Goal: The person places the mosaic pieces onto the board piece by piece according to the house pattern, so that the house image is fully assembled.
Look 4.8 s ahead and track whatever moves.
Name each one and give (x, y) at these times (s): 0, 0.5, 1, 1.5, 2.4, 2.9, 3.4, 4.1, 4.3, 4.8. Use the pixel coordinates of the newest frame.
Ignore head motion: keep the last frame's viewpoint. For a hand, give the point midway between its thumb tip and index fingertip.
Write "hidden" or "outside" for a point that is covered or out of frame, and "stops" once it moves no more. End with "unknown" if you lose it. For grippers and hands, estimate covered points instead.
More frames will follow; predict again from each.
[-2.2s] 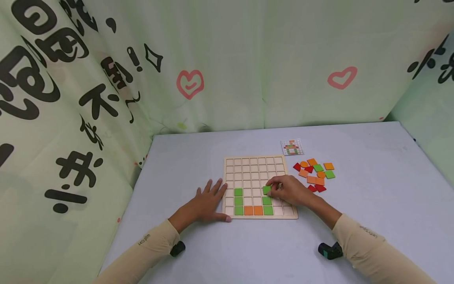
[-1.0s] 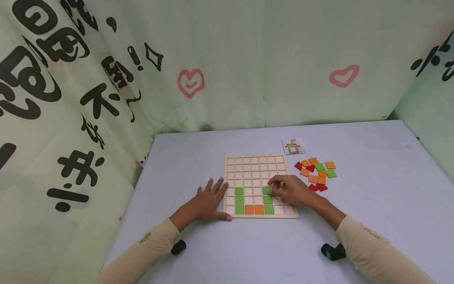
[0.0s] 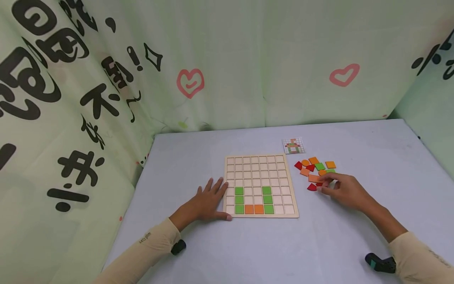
red quarter-circle tile: (320, 185) (321, 186) (322, 186) (322, 186) (319, 183) (309, 180) (293, 178) (278, 178) (275, 178) (263, 180)
right hand: (322, 185) (325, 186) (324, 186) (323, 187) (318, 184) (310, 181) (295, 178) (281, 179) (279, 179) (268, 180)

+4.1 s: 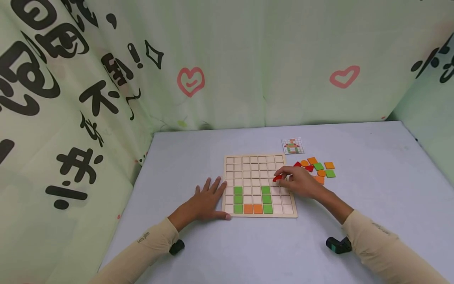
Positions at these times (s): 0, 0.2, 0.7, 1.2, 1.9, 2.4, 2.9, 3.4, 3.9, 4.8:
red quarter-circle tile: (277, 178) (274, 178) (263, 180) (250, 179) (233, 181) (229, 183) stops
right hand: (280, 179) (278, 179) (267, 180) (255, 179) (240, 179) (237, 181) (237, 180) (253, 174) (279, 169) (321, 174)

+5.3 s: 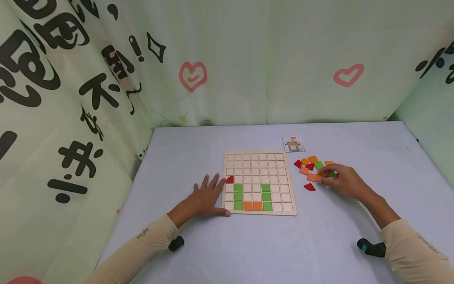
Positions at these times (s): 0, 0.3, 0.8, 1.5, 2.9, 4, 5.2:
yellow-orange square tile: (329, 163) (329, 163) (329, 164) (330, 163) (308, 161) (260, 173) (239, 178)
right hand: (322, 177) (326, 174) (333, 163) (333, 163) (312, 160) (266, 172) (245, 178)

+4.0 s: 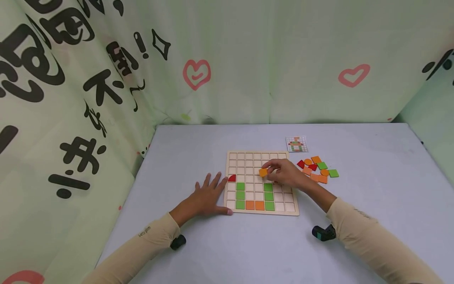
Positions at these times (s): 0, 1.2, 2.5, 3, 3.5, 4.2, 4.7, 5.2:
yellow-orange square tile: (263, 173) (241, 178) stops
right hand: (269, 172) (247, 178) (247, 177) (259, 177) (294, 175) (324, 176) stops

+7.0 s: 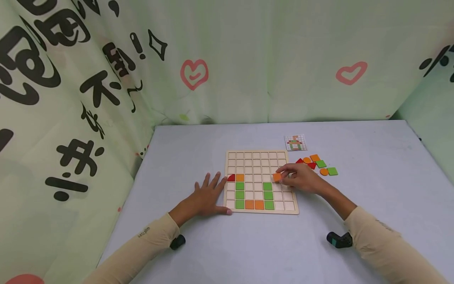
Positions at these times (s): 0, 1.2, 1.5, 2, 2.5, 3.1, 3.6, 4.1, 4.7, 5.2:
orange square tile: (277, 177) (254, 177) (249, 177) stops
right hand: (284, 176) (259, 176) (255, 177) (254, 177) (254, 178) (258, 177) (282, 171) (315, 172) stops

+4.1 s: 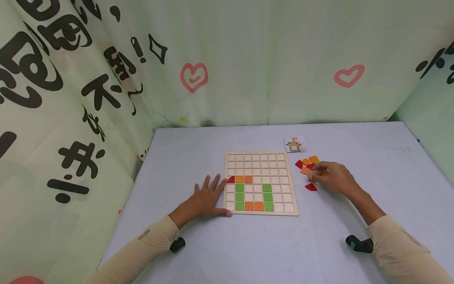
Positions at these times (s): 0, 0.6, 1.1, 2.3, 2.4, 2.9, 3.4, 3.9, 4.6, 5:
orange square tile: (311, 177) (312, 177) (311, 177) (303, 171) (302, 171) (291, 171) (280, 174) (272, 176) (261, 178) (258, 179)
right hand: (314, 173) (315, 176) (313, 176) (307, 170) (305, 170) (296, 171) (286, 173) (277, 175) (266, 178) (263, 179)

